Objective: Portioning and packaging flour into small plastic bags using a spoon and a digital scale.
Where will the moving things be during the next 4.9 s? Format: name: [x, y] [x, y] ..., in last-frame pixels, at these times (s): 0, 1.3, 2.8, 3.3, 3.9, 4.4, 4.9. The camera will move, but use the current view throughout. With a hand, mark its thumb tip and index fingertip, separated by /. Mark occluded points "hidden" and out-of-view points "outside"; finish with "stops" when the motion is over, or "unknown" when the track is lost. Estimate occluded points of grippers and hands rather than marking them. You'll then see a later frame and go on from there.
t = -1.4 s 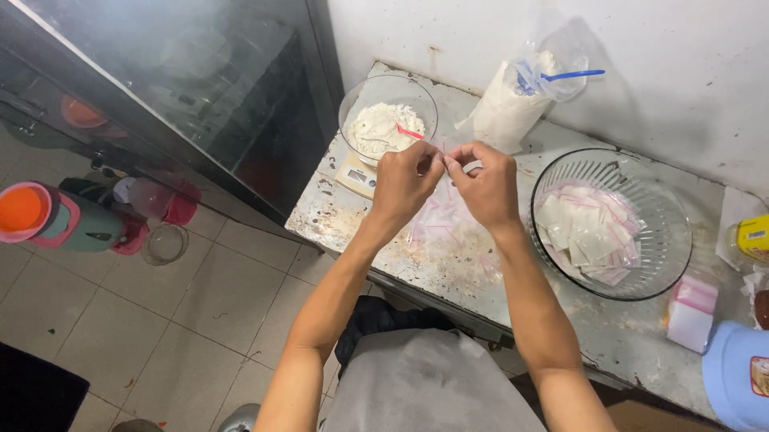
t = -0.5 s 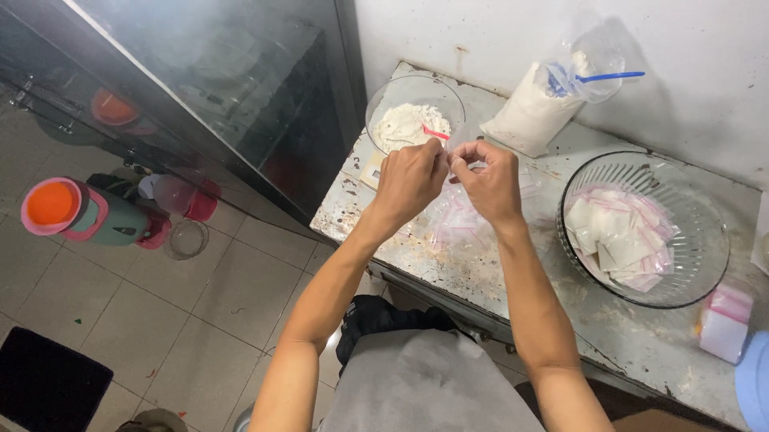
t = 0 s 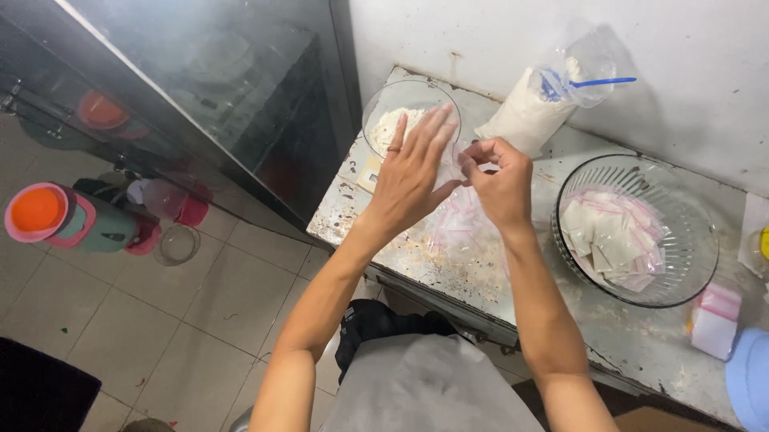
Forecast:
small pink plastic spoon: hidden hidden [418, 123] [402, 141] [409, 120] [450, 111] [422, 110]
small clear zip bag: [463, 158] [435, 152] [356, 106] [362, 114] [370, 112] [418, 116] [411, 120]
left hand: [459, 178]/[459, 120] [435, 161]/[436, 135] [374, 112]/[358, 82] [379, 120]/[365, 92] [385, 121]/[371, 92] [427, 129]/[418, 99] [424, 127]/[414, 100]
right hand: [461, 157]/[463, 156] [439, 155]/[429, 149] [438, 131]/[440, 137] [418, 144]/[414, 145] [425, 126]/[417, 124] [475, 120]/[465, 109] [449, 112]/[440, 119]

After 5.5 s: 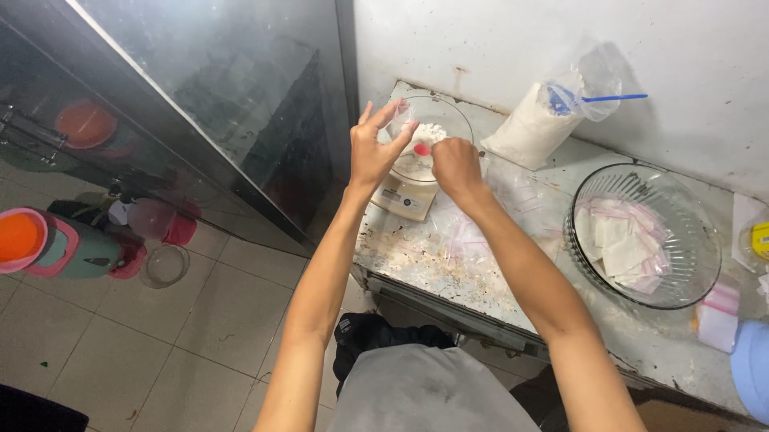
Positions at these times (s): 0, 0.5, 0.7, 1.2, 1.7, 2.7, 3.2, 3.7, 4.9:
small pink plastic spoon: [427, 150] [404, 153] [412, 148] [477, 113] [467, 127] [485, 118] [443, 160] stops
small clear zip bag: [401, 119] [391, 120] [394, 118] [424, 125] [442, 133] [413, 129] [415, 127] [453, 130] [571, 179]
left hand: [417, 125]/[404, 97] [406, 127]/[393, 101] [410, 128]/[396, 100] [441, 135]/[426, 104] [455, 143]/[445, 111] [410, 117]/[421, 102] [433, 127]/[423, 100] [469, 140]/[454, 106] [562, 169]/[561, 167]
right hand: [438, 154]/[439, 161] [413, 155]/[410, 150] [421, 150]/[417, 143] [497, 120]/[493, 111] [482, 125]/[471, 123] [503, 123]/[496, 121] [461, 157]/[453, 163] [465, 151]/[480, 130] [589, 182]/[589, 180]

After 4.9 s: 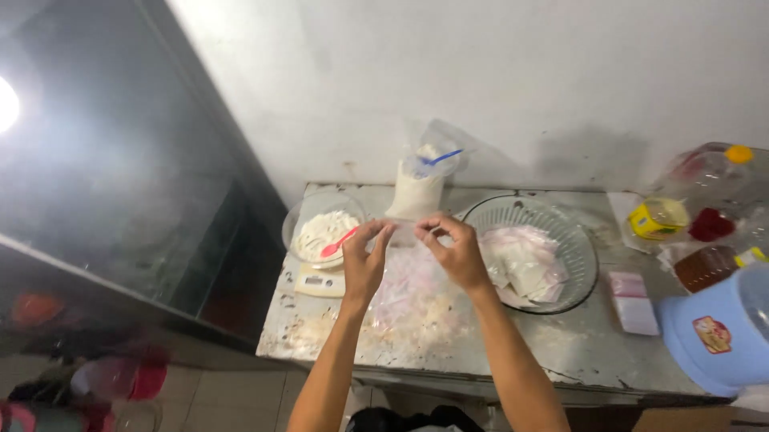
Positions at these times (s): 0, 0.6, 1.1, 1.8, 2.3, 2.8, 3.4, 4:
small clear zip bag: [404, 232] [465, 252] [469, 261] [491, 259] [509, 263] [527, 262] [546, 241] [555, 214]
left hand: [394, 227]/[395, 225] [463, 249]/[464, 247] [466, 254]/[469, 256] [490, 280]/[494, 270] [509, 290]/[515, 294] [518, 272]/[530, 276] [537, 254]/[554, 259] [545, 226]/[555, 223]
right hand: [417, 230]/[417, 228] [471, 251]/[471, 252] [480, 255]/[481, 259] [506, 255]/[503, 265] [524, 255]/[525, 258] [514, 274]/[534, 263] [531, 259]/[541, 257] [589, 232]/[582, 229]

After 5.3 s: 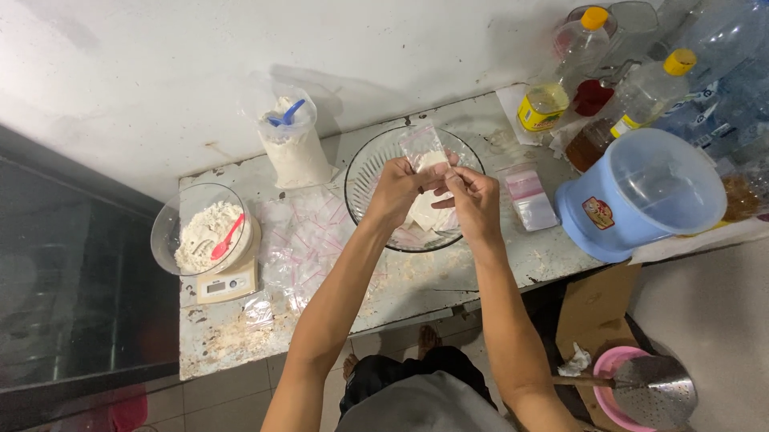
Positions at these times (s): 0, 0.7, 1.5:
left hand: [447, 169]/[444, 170] [433, 164]/[431, 168] [426, 162]/[430, 161]

